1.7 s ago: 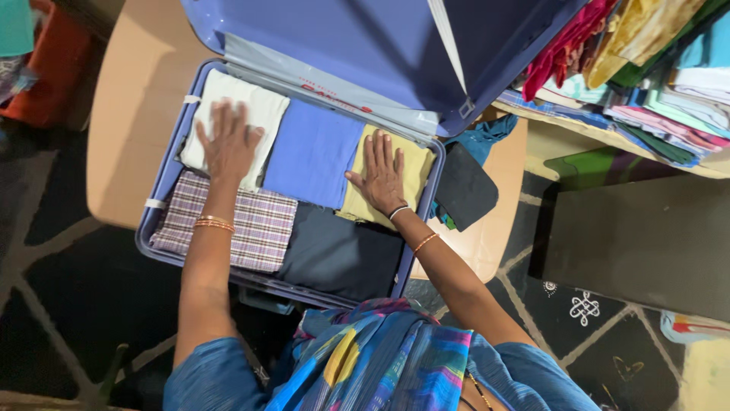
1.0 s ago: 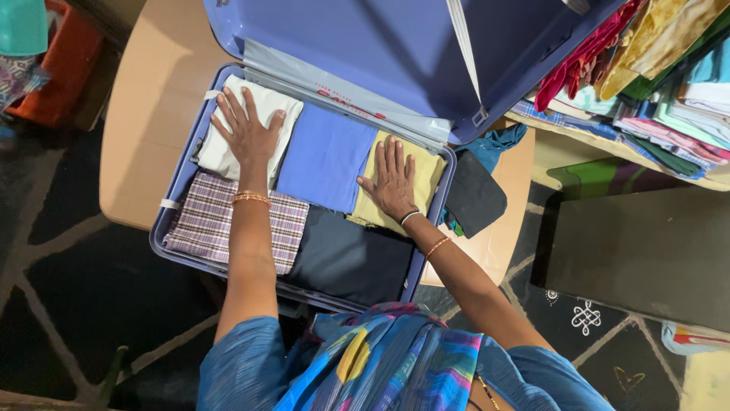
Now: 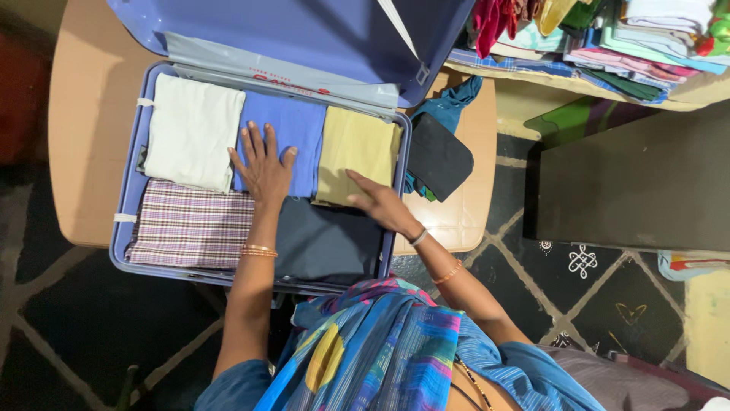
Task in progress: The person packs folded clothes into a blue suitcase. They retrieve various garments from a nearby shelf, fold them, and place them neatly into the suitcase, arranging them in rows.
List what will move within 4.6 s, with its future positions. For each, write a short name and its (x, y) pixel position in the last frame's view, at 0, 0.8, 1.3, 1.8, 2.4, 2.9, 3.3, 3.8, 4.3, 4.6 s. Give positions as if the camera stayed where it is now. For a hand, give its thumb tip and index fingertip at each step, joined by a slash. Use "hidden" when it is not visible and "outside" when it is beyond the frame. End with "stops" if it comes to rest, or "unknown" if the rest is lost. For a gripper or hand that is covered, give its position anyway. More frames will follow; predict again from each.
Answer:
turquoise folded cloth: hidden hidden hidden hidden hidden outside outside (717, 23) (446, 138) (407, 149)
left hand: (295, 148)/(267, 125) (380, 172)/(372, 140) (379, 170)/(371, 139) (379, 169)/(370, 139) (384, 172)/(374, 141) (386, 171)/(376, 140) (388, 168)/(376, 138) (384, 169)/(375, 137) (403, 204)/(394, 169) (388, 199)/(374, 169)
right hand: (354, 197)/(353, 169) (459, 149)/(469, 136) (456, 157)/(468, 146) (458, 156)/(469, 145) (590, 46)/(596, 34) outside outside outside (509, 136)/(501, 121) (456, 173)/(453, 155)

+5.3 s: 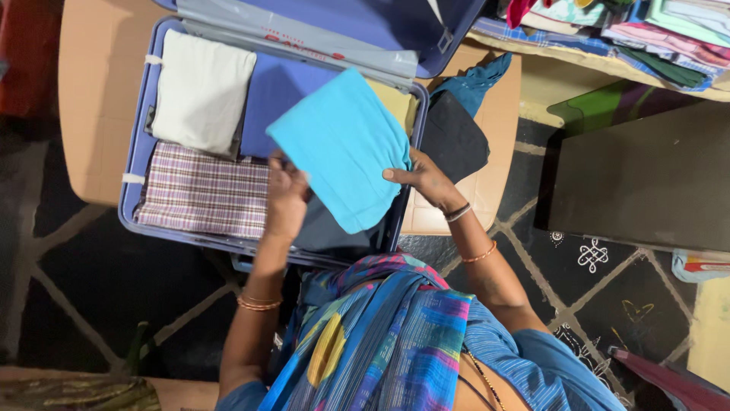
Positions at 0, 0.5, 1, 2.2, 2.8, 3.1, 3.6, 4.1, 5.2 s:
turquoise folded cloth: (342, 148) (331, 208) (331, 206) (339, 203) stops
black folded cloth: (454, 137) (454, 137) (454, 137) (454, 137) (454, 137) (454, 137) (449, 131) (448, 138) (442, 150)
left hand: (307, 173)/(291, 140) (300, 212)/(282, 196) (315, 214)/(307, 170) (354, 229)/(356, 164) (360, 229)/(356, 164) (362, 227)/(357, 162) (364, 227)/(357, 162) (365, 226)/(358, 161) (365, 215)/(358, 164)
right hand: (386, 175)/(381, 151) (361, 198)/(355, 171) (353, 219)/(343, 174) (360, 230)/(364, 164) (368, 212)/(366, 177) (460, 129)/(460, 119) (468, 125)/(477, 114) (461, 134)/(474, 119) (451, 146)/(465, 130)

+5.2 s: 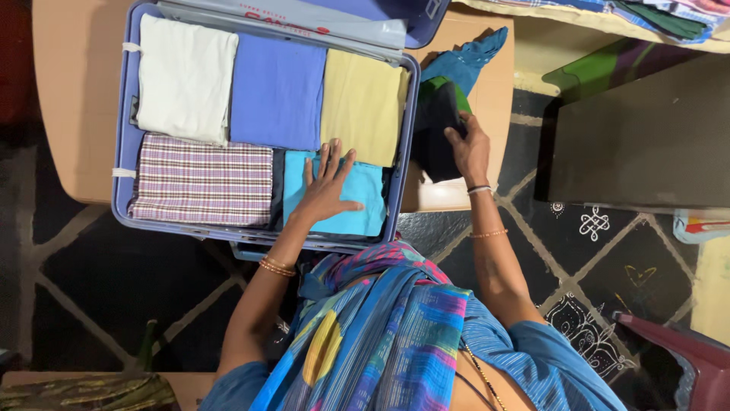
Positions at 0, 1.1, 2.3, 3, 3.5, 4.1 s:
black folded cloth: (438, 135) (329, 201) (340, 190) stops
green folded cloth: (449, 94) (449, 94) (449, 94) (437, 113) (436, 116) (446, 126)
left hand: (362, 206)/(352, 154) (309, 184)/(307, 165) (346, 215)/(335, 172) (348, 210)/(336, 169) (349, 211)/(337, 166) (362, 177)/(361, 160)
right hand: (447, 130)/(461, 112) (349, 233)/(335, 222) (347, 221)/(337, 180) (460, 120)/(472, 111) (454, 119)/(462, 116) (465, 137)/(472, 131)

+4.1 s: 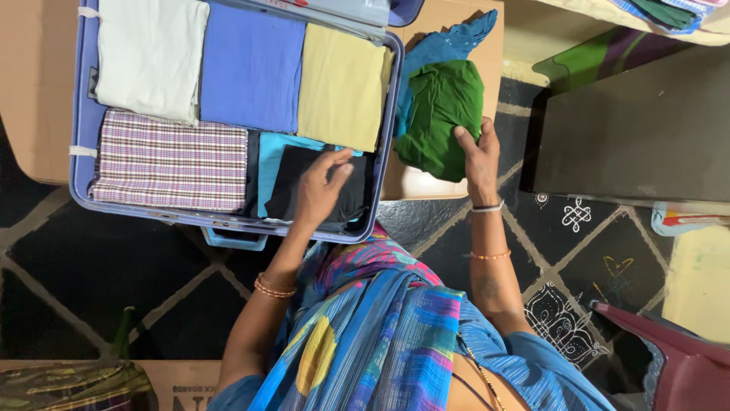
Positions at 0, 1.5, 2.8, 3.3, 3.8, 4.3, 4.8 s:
green folded cloth: (440, 119) (385, 157) (314, 179) (312, 183) (315, 181) (324, 187) (324, 187)
left hand: (351, 168)/(349, 151) (365, 136)/(353, 144) (276, 148)/(298, 149) (294, 160)/(292, 143) (278, 164)/(265, 151) (279, 178)/(275, 158) (323, 209)/(319, 159)
right hand: (457, 129)/(464, 123) (401, 168)/(394, 160) (330, 212)/(308, 190) (327, 226)/(303, 210) (315, 218)/(301, 178) (322, 229)/(303, 175) (342, 225)/(327, 166)

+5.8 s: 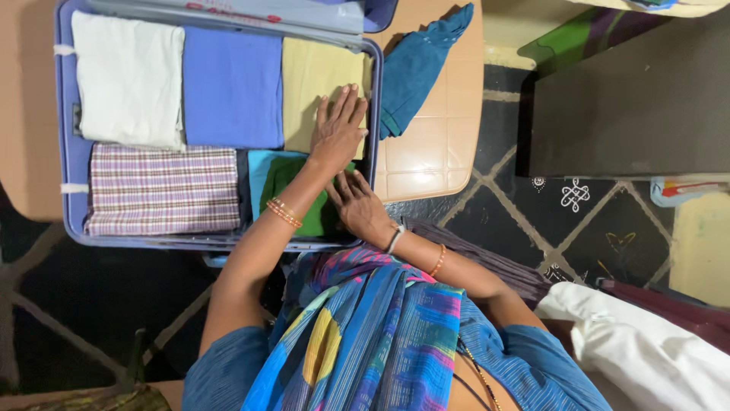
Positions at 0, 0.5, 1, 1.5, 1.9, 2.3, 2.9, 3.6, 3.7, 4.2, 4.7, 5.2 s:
dark teal blouse: (416, 69) (416, 69) (421, 80) (424, 77) (427, 73) (449, 92) (490, 123) (455, 150) (458, 152) (459, 142) (347, 66) (321, 139)
left hand: (362, 133)/(363, 104) (360, 130)/(350, 92) (360, 130)/(348, 93) (360, 127)/(348, 92) (360, 128)/(347, 91) (364, 119)/(349, 88) (483, 175)/(480, 111) (414, 140)/(432, 125) (428, 160)/(433, 131) (411, 166)/(411, 142) (297, 120)/(304, 105) (297, 188)/(303, 180)
right hand: (337, 221)/(328, 182) (443, 97)/(438, 90) (471, 33)/(470, 37) (477, 9)/(474, 16) (474, 39)/(469, 28) (499, 64)/(497, 53) (536, 74)/(537, 59) (503, 113)/(509, 93) (501, 116)/(507, 94) (507, 96)/(508, 78) (466, 95)/(458, 83) (408, 203)/(392, 190)

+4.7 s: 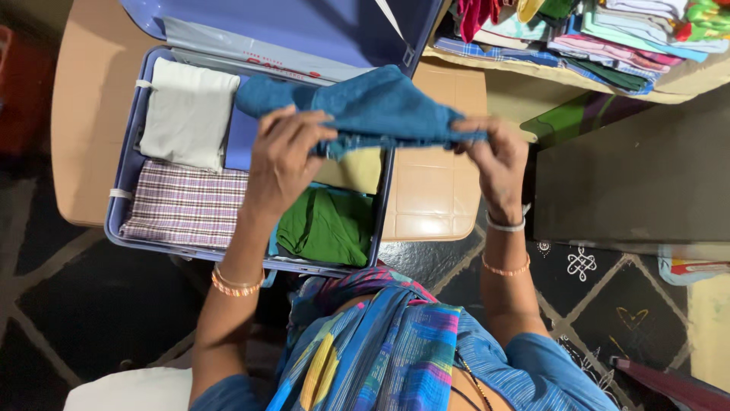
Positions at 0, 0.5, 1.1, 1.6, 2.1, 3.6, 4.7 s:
dark teal blouse: (365, 111) (336, 173) (341, 180) (338, 179) (326, 167) (324, 206) (323, 216)
left hand: (318, 150)/(327, 138) (309, 214)/(316, 208) (343, 171)/(334, 160) (372, 229)/(372, 193) (333, 178)/(337, 182) (292, 239)/(317, 228) (322, 191)/(315, 184)
right hand: (464, 141)/(458, 130) (411, 236)/(396, 223) (409, 243)/(397, 234) (403, 246)/(393, 232) (379, 188)/(365, 168) (352, 248)/(328, 236) (346, 245)/(347, 210)

